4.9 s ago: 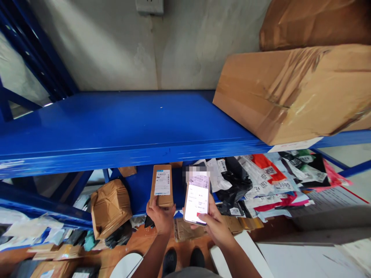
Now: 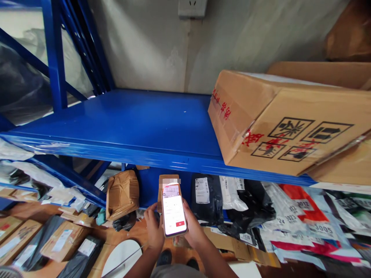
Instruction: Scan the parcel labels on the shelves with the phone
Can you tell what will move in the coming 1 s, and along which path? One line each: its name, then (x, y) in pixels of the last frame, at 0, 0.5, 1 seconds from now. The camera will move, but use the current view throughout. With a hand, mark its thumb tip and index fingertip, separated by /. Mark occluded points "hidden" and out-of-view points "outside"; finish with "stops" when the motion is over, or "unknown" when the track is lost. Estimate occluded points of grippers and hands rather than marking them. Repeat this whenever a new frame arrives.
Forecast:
right hand: (182, 202)/(174, 195) (179, 224)/(179, 195) unknown

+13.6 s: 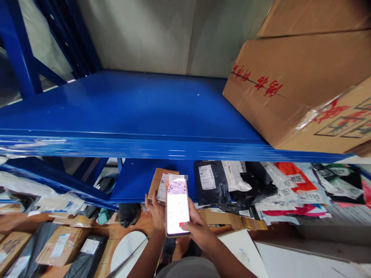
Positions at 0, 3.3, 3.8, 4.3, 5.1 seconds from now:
smartphone: (177, 206) (251, 220) (248, 221) (254, 224) (275, 243)
left hand: (165, 201)/(154, 192) (240, 209)/(241, 205) (242, 210)/(243, 207) (246, 230)/(243, 208) (263, 236)/(265, 224)
right hand: (181, 228)/(180, 192) (256, 217)/(251, 208) (255, 228)/(252, 211) (267, 241)/(259, 214) (291, 263)/(276, 232)

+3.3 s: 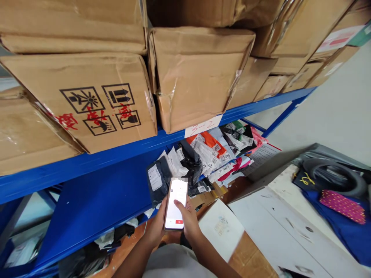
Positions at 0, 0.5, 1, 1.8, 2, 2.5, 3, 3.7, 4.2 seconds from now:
smartphone: (176, 203) (175, 205) (177, 206) (191, 213) (212, 219) (234, 219) (224, 204) (193, 185) (187, 180)
black plastic mailer bag: (192, 164) (192, 164) (192, 164) (192, 164) (192, 164) (191, 163) (193, 164) (184, 163) (182, 164)
left hand: (165, 199)/(173, 193) (165, 199)/(173, 194) (167, 216)/(173, 195) (182, 213)/(188, 199) (187, 192)/(189, 183) (194, 170)/(193, 165) (193, 172)/(194, 166) (178, 169)/(178, 167) (175, 169)/(175, 168)
right hand: (174, 200)/(177, 192) (180, 208)/(179, 194) (184, 215)/(181, 195) (195, 224)/(192, 203) (221, 217)/(212, 210) (246, 219)/(236, 210) (245, 206)/(223, 200) (197, 179)/(192, 180) (189, 175)/(188, 174)

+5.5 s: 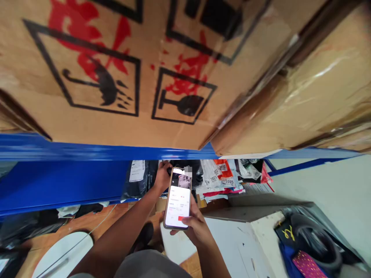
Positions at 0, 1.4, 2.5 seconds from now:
smartphone: (179, 198) (205, 221) (188, 226)
black plastic mailer bag: (175, 169) (178, 176) (184, 172)
right hand: (180, 220)/(183, 188) (205, 235)/(205, 209) (205, 214)/(191, 208)

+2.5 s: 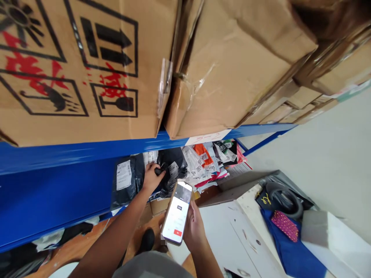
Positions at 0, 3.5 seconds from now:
smartphone: (177, 212) (164, 187)
black plastic mailer bag: (169, 168) (154, 171)
right hand: (190, 198)/(179, 196) (156, 204)/(176, 180)

